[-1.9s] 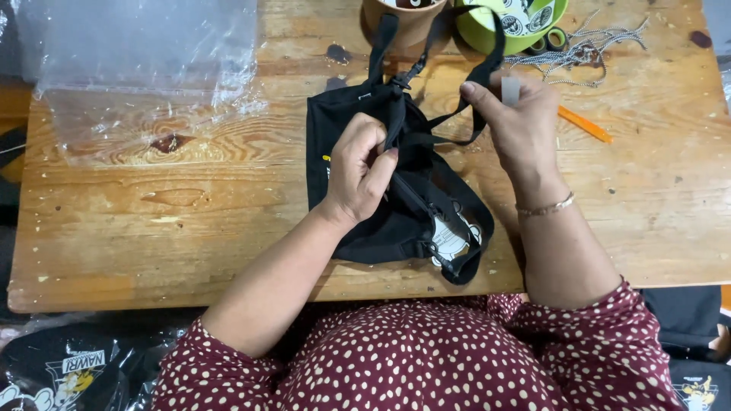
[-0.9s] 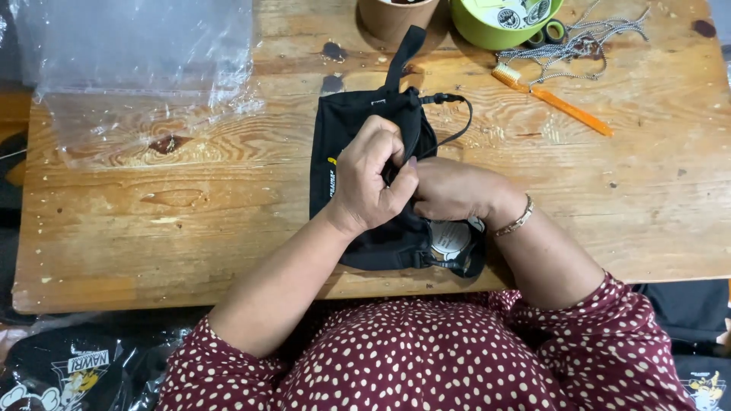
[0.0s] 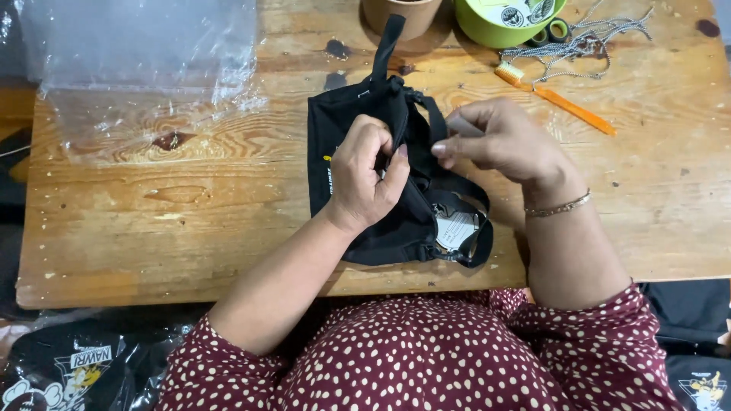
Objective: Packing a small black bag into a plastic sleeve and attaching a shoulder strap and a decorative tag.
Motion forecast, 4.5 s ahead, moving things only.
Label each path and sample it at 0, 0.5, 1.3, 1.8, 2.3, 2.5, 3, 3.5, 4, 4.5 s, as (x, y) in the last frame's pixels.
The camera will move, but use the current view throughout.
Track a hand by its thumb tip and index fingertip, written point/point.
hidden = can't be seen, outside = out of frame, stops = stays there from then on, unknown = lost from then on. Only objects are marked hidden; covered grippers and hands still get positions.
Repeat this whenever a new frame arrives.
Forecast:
small black bag: (370, 180) (369, 179) (363, 178) (359, 180) (365, 191) (360, 193) (350, 188) (356, 195) (354, 184) (349, 183)
black shoulder strap: (443, 166) (478, 229) (446, 180) (460, 189) (429, 156) (407, 156) (407, 168) (416, 202) (428, 176) (415, 174)
white NAWRI sticker: (459, 124) hidden hidden (486, 198) (465, 127) (422, 124) (406, 139) (406, 158) (428, 137) (405, 124)
left hand: (399, 146)/(387, 160) (420, 156)/(419, 133) (413, 158)/(406, 141) (393, 164)/(385, 109) (405, 161)/(376, 120) (386, 165)/(371, 126) (390, 155)/(382, 121) (382, 139)/(384, 119) (385, 147)/(381, 120) (386, 148)/(381, 122)
right hand: (431, 153)/(446, 152) (413, 180)/(424, 179) (454, 171)/(438, 167) (479, 218)/(480, 197) (428, 152)/(438, 120) (404, 144)/(402, 116) (406, 154)/(396, 155) (399, 190)/(408, 186) (392, 161)/(402, 130) (385, 165)/(382, 142)

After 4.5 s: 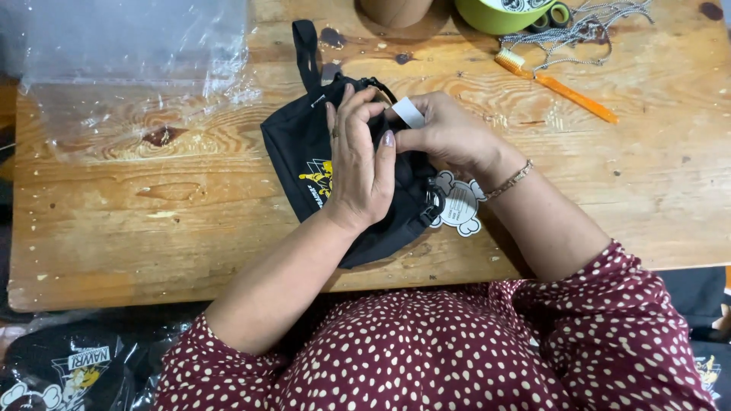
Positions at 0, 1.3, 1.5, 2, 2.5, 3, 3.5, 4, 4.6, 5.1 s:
small black bag: (351, 175) (361, 181) (365, 183) (364, 184) (368, 182) (371, 181) (366, 183) (361, 180) stops
black shoulder strap: (418, 166) (420, 100) (422, 97) (421, 114) (425, 110) (429, 110) (457, 193) (452, 199) (460, 192) (429, 177)
white NAWRI sticker: (408, 113) (404, 139) (412, 145) (429, 160) (466, 80) (448, 87) (426, 138) (410, 115) (458, 147) (425, 115)
left hand: (388, 138)/(383, 112) (402, 176)/(394, 171) (416, 192)/(409, 186) (411, 167)/(407, 143) (414, 164)/(407, 143) (416, 164)/(401, 138) (413, 157)/(402, 122) (417, 158)/(401, 101) (418, 159)/(407, 101) (419, 161)/(407, 97)
right hand: (387, 156)/(384, 132) (387, 155)/(408, 161) (396, 153)/(399, 148) (408, 151)/(413, 163) (445, 94)/(439, 112) (418, 106)/(432, 116) (420, 154)/(417, 155) (395, 143)/(400, 149) (444, 180)/(433, 168) (396, 139)/(393, 132)

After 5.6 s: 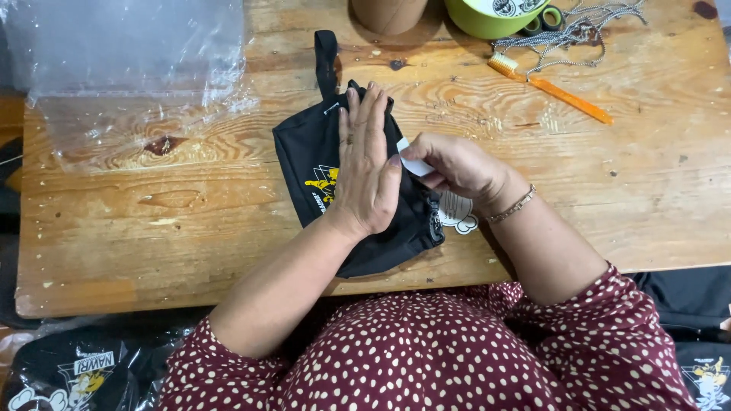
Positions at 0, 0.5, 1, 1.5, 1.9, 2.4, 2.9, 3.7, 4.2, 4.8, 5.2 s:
small black bag: (356, 185) (360, 178) (368, 188) (384, 196) (376, 197) (369, 199) (365, 197) (366, 196) (375, 195) (368, 203) (362, 201)
black shoulder strap: hidden hidden hidden hidden hidden hidden (430, 149) (424, 164) hidden hidden hidden
skull and crossbones tag: (456, 210) (456, 210) (456, 210) (456, 210) (456, 210) (456, 210) (456, 210) (456, 210) (456, 210) (456, 210) (439, 133)
white NAWRI sticker: (413, 160) (419, 145) (420, 153) (425, 150) (418, 156) (424, 143) (468, 125) (439, 138) (446, 151) (486, 122) (518, 100)
left hand: (396, 159)/(384, 94) (396, 154)/(404, 123) (379, 142)/(396, 102) (379, 138)/(392, 115) (383, 139)/(379, 135) (407, 161)/(397, 136) (399, 165)/(398, 149) (395, 161)/(399, 152) (403, 184)/(404, 173) (395, 172)/(376, 170) (387, 175)/(365, 167)
right hand: (405, 154)/(406, 164) (406, 180)/(396, 176) (410, 182)/(402, 185) (415, 176)/(415, 186) (412, 173)/(411, 175) (411, 174)/(399, 151) (443, 157)/(436, 150) (418, 153)/(415, 159) (426, 161)/(437, 182) (444, 142)/(455, 121) (455, 164)/(459, 141)

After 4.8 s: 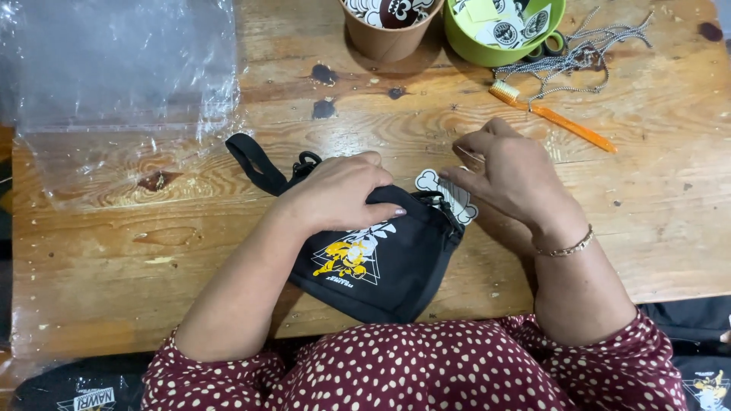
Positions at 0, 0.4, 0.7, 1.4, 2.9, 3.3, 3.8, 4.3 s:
black shoulder strap: hidden hidden hidden hidden (429, 183) (419, 194) (412, 189) (415, 179)
skull and crossbones tag: (449, 195) (441, 191) (471, 158) (471, 179) (433, 156) (432, 185) (437, 164) (431, 164)
white NAWRI sticker: (488, 164) (521, 144) (549, 127) (558, 147) (454, 148) (440, 162) (470, 131) (470, 131)
left hand: (394, 210)/(376, 205) (387, 213)/(365, 203) (384, 203)/(348, 191) (427, 195)/(436, 180) (430, 203)/(421, 184) (413, 207)/(417, 174) (417, 202)/(409, 166) (407, 195)/(412, 167)
right hand: (444, 176)/(456, 152) (456, 198)/(459, 172) (494, 149)/(526, 149) (497, 166)/(503, 157) (449, 169)/(470, 179) (435, 191)/(436, 185) (441, 162)/(439, 152) (442, 158)/(444, 150)

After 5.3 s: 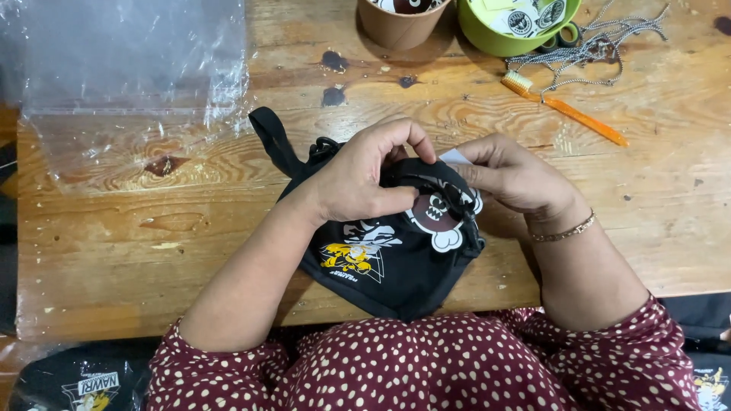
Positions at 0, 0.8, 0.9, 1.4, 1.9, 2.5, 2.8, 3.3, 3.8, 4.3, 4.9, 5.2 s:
small black bag: (377, 231) (370, 231) (370, 228) (374, 228) (366, 233) (357, 233) (357, 234) (354, 228) (371, 221) (350, 227) (365, 230) (367, 231)
black shoulder strap: (427, 171) (419, 160) (419, 159) (419, 164) hidden hidden hidden hidden (430, 147) (409, 163) (405, 179) (407, 205)
skull and crossbones tag: (437, 210) (442, 180) (444, 177) (433, 218) (412, 236) (418, 221) (420, 224) (425, 232) (407, 226) (399, 231) (389, 243) (389, 243)
white NAWRI sticker: (453, 158) (478, 132) (483, 131) (454, 157) (444, 190) (434, 179) (432, 179) (436, 174) (461, 148) (437, 162) (428, 165) (425, 186)
left hand: (413, 194)/(436, 160) (391, 199)/(425, 148) (388, 203)/(422, 150) (402, 183)/(422, 148) (398, 189)/(394, 184) (383, 173)/(374, 178) (375, 184)/(381, 176) (425, 217)/(396, 185) (395, 219)/(405, 194) (403, 224)/(380, 197) (371, 202)/(375, 195) (393, 208)/(397, 204)
right hand: (432, 178)/(425, 178) (445, 154)/(435, 139) (446, 152)/(437, 137) (430, 160)/(423, 161) (417, 216)/(412, 214) (415, 197)/(413, 182) (413, 192)/(410, 181) (419, 188)/(416, 179) (445, 161)/(444, 151) (420, 174)/(420, 167) (409, 183)/(398, 169) (406, 202)/(399, 192)

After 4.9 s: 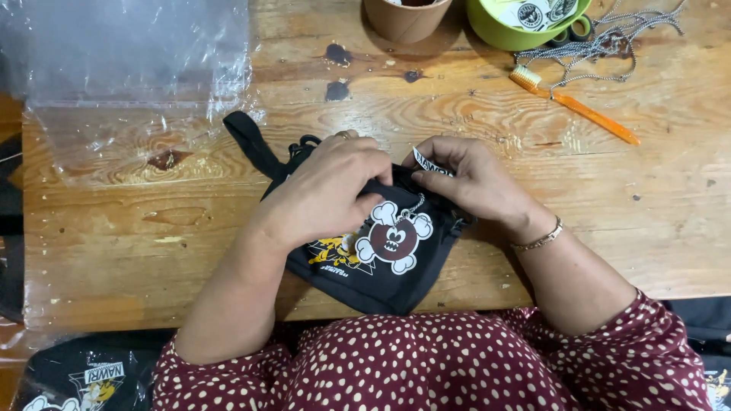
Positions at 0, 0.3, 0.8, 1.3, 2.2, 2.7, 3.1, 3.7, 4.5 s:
small black bag: (368, 228) (369, 229) (357, 233) (352, 235) (370, 229) (388, 218) (387, 206) (361, 173) (360, 176)
black shoulder strap: (409, 177) (410, 204) (420, 194) hidden hidden hidden (436, 145) (399, 91) (404, 107)
skull and crossbones tag: (394, 237) (394, 237) (394, 237) (394, 237) (394, 237) (394, 237) (394, 237) (403, 163) (399, 172)
white NAWRI sticker: (432, 163) (429, 184) (430, 169) (434, 177) (433, 160) (449, 147) (497, 116) (422, 135) (438, 131)
left hand: (374, 200)/(378, 193) (396, 206)/(400, 203) (384, 206)/(385, 190) (385, 216)/(386, 204) (421, 198)/(397, 201) (405, 179)/(404, 167) (396, 161)/(393, 148) (384, 142)/(397, 95) (390, 120)/(387, 108)
right hand: (413, 181)/(401, 166) (410, 200)/(402, 190) (425, 184)/(418, 189) (415, 198)/(418, 206) (419, 180)/(418, 188) (439, 170)/(429, 168) (453, 131)/(465, 132) (406, 147)/(418, 130) (422, 135)/(417, 122)

